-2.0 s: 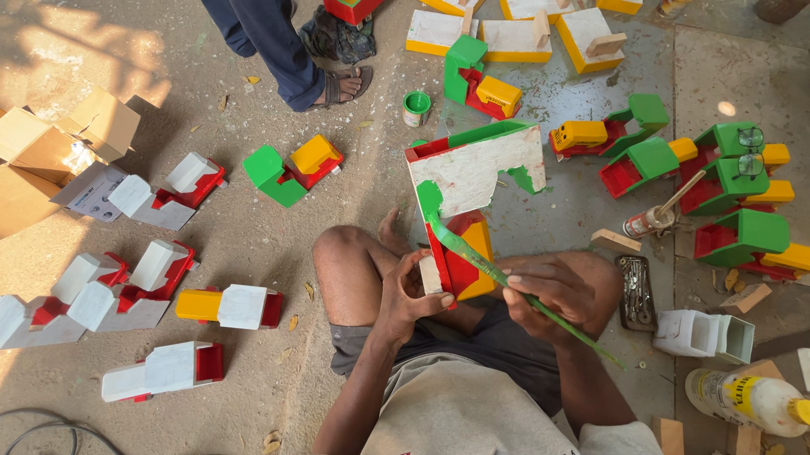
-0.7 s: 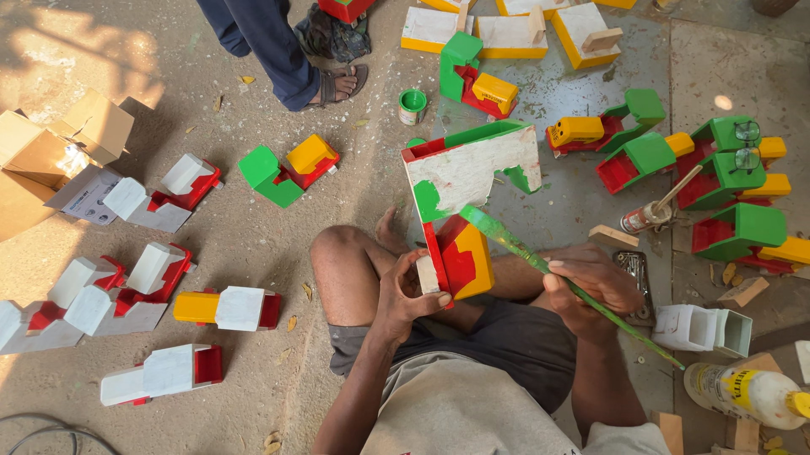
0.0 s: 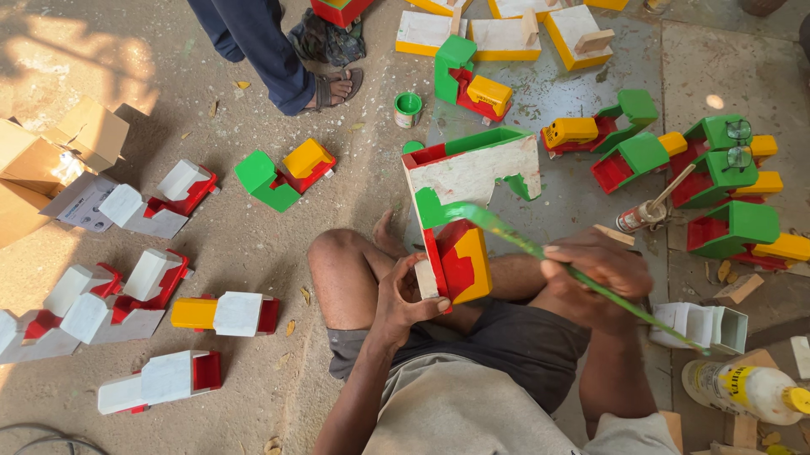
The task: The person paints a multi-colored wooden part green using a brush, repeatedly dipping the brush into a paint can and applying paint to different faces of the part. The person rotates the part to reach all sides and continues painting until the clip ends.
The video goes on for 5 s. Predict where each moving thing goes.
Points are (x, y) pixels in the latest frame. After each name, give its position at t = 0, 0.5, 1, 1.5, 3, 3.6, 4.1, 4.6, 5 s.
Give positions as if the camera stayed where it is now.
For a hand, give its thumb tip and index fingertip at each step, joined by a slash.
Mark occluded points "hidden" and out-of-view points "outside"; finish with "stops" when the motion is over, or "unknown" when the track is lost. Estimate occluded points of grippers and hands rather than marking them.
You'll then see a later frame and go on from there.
multi-colored wooden toy dump truck: (457, 206) (468, 211) (472, 210) (470, 209) (465, 206) (460, 199) (459, 196) (419, 183) (341, 157)
long green paintbrush: (576, 274) (597, 261) (565, 253) (559, 267) (599, 266) (585, 285) (570, 274) (635, 225) (535, 140)
left hand: (442, 306)/(434, 257) (447, 309)/(436, 259) (449, 308)/(441, 257) (448, 308)/(439, 258) (446, 300)/(434, 251) (444, 292)/(434, 246) (443, 288)/(433, 244) (413, 267)/(397, 227) (365, 235)/(352, 204)
right hand: (547, 263)/(555, 251) (558, 250)/(566, 232) (537, 251)/(544, 233) (529, 260)/(533, 248) (554, 252)/(556, 237) (533, 268)/(533, 251) (515, 258)/(516, 239) (619, 221)/(624, 201) (516, 127)/(519, 123)

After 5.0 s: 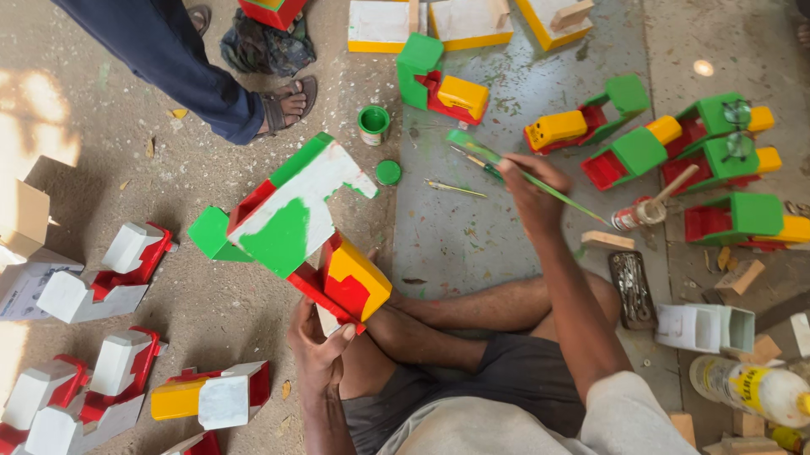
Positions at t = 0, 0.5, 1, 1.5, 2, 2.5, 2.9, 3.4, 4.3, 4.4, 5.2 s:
multi-colored wooden toy dump truck: (309, 235) (287, 220) (278, 220) (280, 220) (284, 219) (325, 238) (353, 262) (367, 267) (373, 268) stops
long green paintbrush: (529, 178) (422, 127) (412, 128) (427, 133) (437, 130) (487, 256) (501, 319) (536, 355) (549, 369) (555, 381) (551, 395)
left hand: (352, 329)/(330, 283) (328, 301)/(309, 265) (318, 293)/(303, 264) (321, 295)/(303, 263) (323, 295)/(308, 263) (360, 327)/(338, 281) (382, 362)/(359, 305) (392, 375)/(367, 311) (397, 378)/(374, 313) stops
right hand: (506, 165)/(508, 158) (406, 123)/(410, 121) (395, 126)/(398, 123) (412, 129)/(414, 127) (437, 129)/(436, 127) (482, 262)/(482, 244) (462, 306)/(458, 295) (478, 345)/(475, 335) (496, 356)/(492, 346) (505, 368)/(504, 357) (490, 372)/(492, 360)

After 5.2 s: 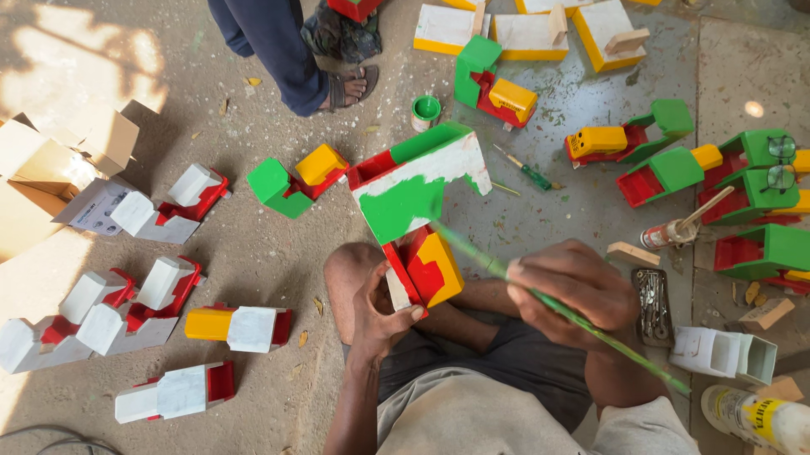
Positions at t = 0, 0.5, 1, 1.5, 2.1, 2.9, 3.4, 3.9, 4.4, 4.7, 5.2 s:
long green paintbrush: (559, 307) (530, 323) (526, 321) (549, 305) (589, 287) (575, 288) (617, 295) (631, 264) (612, 277) (644, 303) (642, 298)
right hand: (506, 288)/(511, 269) (493, 301)/(493, 288) (484, 310)/(483, 293) (503, 290)/(504, 273) (544, 259)/(551, 242) (527, 273)/(529, 250) (566, 253)/(571, 239) (587, 237)/(591, 222) (574, 257)/(582, 243) (592, 271)/(601, 254) (589, 270)/(597, 252)

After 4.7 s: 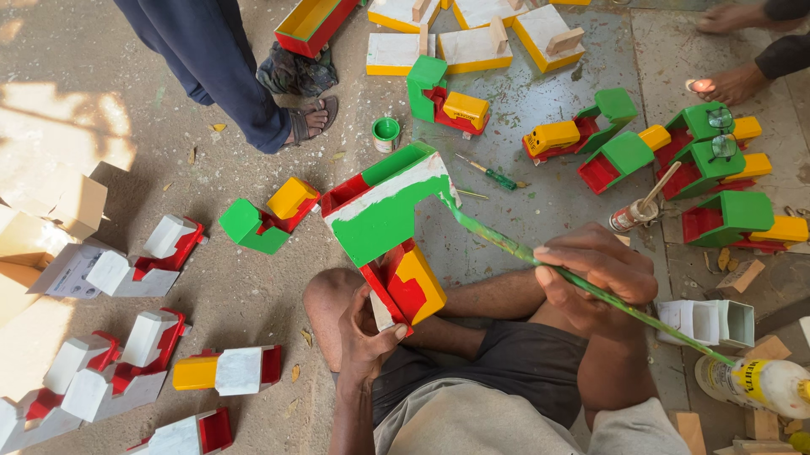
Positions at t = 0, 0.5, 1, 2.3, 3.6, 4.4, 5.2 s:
long green paintbrush: (589, 287) (585, 283) (580, 280) (591, 251) (596, 268) (610, 279) (596, 276)
right hand: (539, 264)/(542, 246) (535, 263)/(537, 245) (527, 264)/(528, 244) (566, 247)/(562, 233) (548, 253)/(550, 238) (559, 257)/(559, 245) (553, 263)/(555, 246)

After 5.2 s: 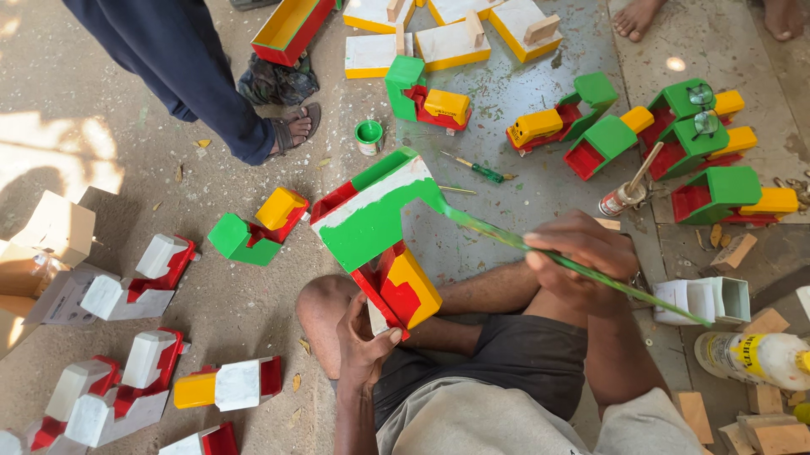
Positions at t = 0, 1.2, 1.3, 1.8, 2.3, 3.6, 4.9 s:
multi-colored wooden toy dump truck: (378, 239) (296, 248) (289, 246) (284, 237) (278, 239) (297, 234) (341, 250)
long green paintbrush: (576, 267) (469, 158) (452, 145) (410, 129) (403, 132) (457, 157) (474, 234)
left hand: (399, 334)/(382, 282) (339, 330)/(318, 287) (332, 326)/(312, 283) (320, 306)/(308, 277) (312, 304)/(300, 278) (330, 302)/(309, 269) (367, 343)/(348, 294)
right hand: (533, 256)/(533, 239) (443, 153)/(445, 147) (431, 140)/(431, 136) (390, 124)/(392, 126) (384, 128)/(389, 128) (464, 155)/(458, 151) (457, 237)/(450, 219)

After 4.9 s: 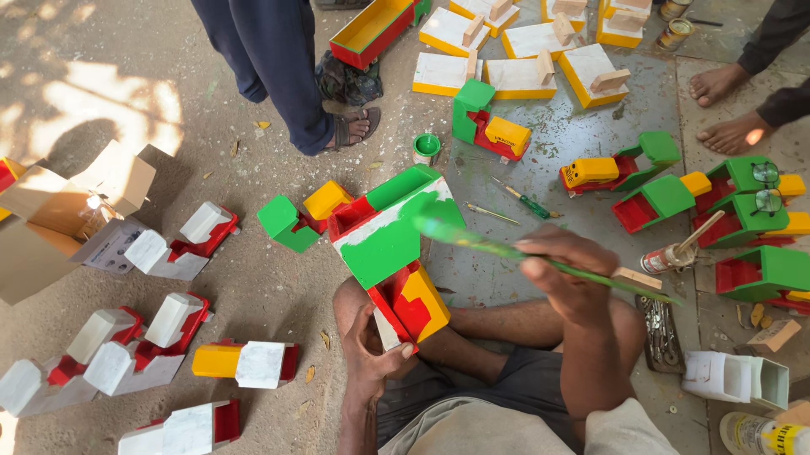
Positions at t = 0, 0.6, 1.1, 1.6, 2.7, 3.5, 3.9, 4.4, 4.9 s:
multi-colored wooden toy dump truck: (396, 253) (402, 254) (404, 256) (402, 255) (407, 252) (408, 253) (408, 255) (405, 256) (415, 253)
long green paintbrush: (551, 263) (549, 235) (574, 221) (593, 258) (614, 286) (566, 302) (554, 323) (529, 291) (538, 321)
left hand: (409, 349)/(392, 297) (413, 352)/(396, 297) (415, 353)/(398, 297) (415, 352)/(397, 297) (418, 350)/(401, 294) (420, 349)/(403, 295) (422, 348)/(401, 294) (419, 350)/(400, 295) (426, 348)/(406, 292)
right hand: (531, 263)/(528, 244) (539, 241)/(533, 224) (564, 223)/(556, 207) (567, 254)/(564, 239) (562, 268)/(561, 258) (524, 280)/(528, 265) (498, 290)/(504, 275) (488, 282)/(486, 268) (497, 295)/(501, 278)

